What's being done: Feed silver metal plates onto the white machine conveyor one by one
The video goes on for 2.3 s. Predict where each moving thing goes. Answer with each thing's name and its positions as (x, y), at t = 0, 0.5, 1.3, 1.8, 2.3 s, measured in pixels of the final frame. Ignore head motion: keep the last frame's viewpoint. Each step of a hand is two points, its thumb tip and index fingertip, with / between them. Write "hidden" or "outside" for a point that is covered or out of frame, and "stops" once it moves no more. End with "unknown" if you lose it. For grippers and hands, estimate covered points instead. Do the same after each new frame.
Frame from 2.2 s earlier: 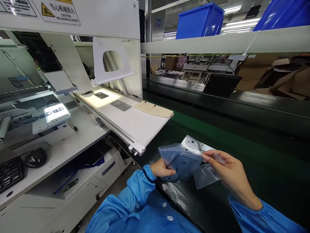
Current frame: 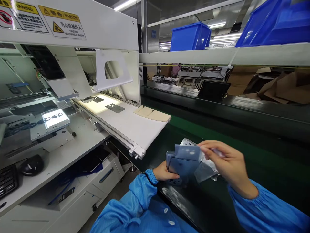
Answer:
silver metal plate: (187, 155) (192, 153) (199, 159) (202, 164) (216, 160)
clear plastic sleeve: (206, 168) (206, 167) (222, 168) (227, 179) (235, 182)
left hand: (180, 178)/(181, 167) (179, 175)/(180, 168) (181, 175)/(180, 168) (181, 180)/(180, 173) (177, 172)/(175, 163)
right hand: (197, 146)/(199, 151) (206, 145)/(205, 141) (217, 149)/(215, 150) (206, 159)/(209, 161) (236, 156)/(234, 159)

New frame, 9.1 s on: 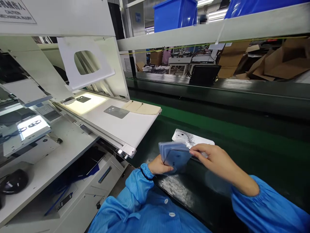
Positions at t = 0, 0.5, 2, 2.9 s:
stack of metal plates in plastic sleeves: (174, 156) (172, 157) (169, 155) (172, 149)
silver metal plate: hidden hidden (188, 148) (198, 159)
clear plastic sleeve: (213, 178) (192, 172) (220, 172) (203, 215)
left hand: (176, 171)/(177, 158) (171, 174)/(173, 165) (168, 171)/(169, 160) (177, 163)/(176, 150)
right hand: (194, 150)/(191, 152) (186, 145)/(187, 151) (196, 143)/(196, 147) (197, 170)/(197, 175)

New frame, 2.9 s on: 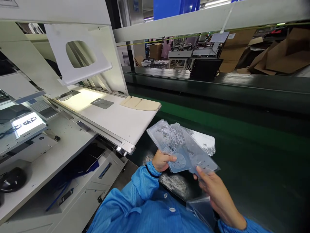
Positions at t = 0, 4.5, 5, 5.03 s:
silver metal plate: (199, 155) (105, 103) stops
right hand: (197, 166)/(197, 171) (128, 120)/(121, 114) stops

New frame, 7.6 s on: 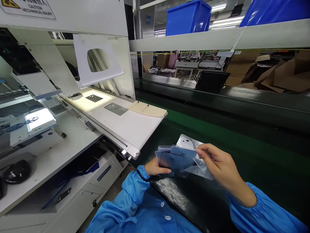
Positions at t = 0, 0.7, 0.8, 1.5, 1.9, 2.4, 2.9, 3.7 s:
stack of metal plates in plastic sleeves: (172, 159) (174, 163) (173, 165) (176, 162) (176, 164) (183, 169) (178, 169) (171, 171)
silver metal plate: (184, 157) (185, 166) (190, 166) (194, 163) (194, 164) (198, 174) (192, 183) (197, 180)
clear plastic sleeve: (202, 168) (200, 180) (206, 187) (213, 177) (211, 174) (220, 182) (230, 193) (235, 186)
left hand: (171, 172)/(173, 166) (174, 176)/(174, 167) (174, 177)/(175, 167) (175, 174)/(174, 166) (176, 174)/(174, 165) (177, 179)/(178, 172) (175, 179)/(177, 171) (173, 183)/(176, 172)
right hand: (195, 150)/(194, 155) (203, 157)/(202, 163) (204, 157)/(202, 163) (209, 150)/(209, 156) (203, 157)/(197, 152) (200, 163)/(212, 168) (197, 169)/(205, 179) (220, 150)/(210, 153)

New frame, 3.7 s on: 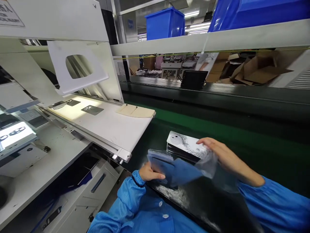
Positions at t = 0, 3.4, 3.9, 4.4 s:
stack of metal plates in plastic sleeves: (164, 168) (185, 209) (189, 176) (183, 169)
silver metal plate: (186, 172) (117, 117) stops
clear plastic sleeve: (217, 172) (193, 187) hidden hidden
left hand: (165, 179)/(168, 168) (177, 198)/(185, 206) (192, 185)/(188, 175) (186, 182)/(181, 174)
right hand: (203, 142)/(196, 145) (190, 173)/(185, 175) unknown

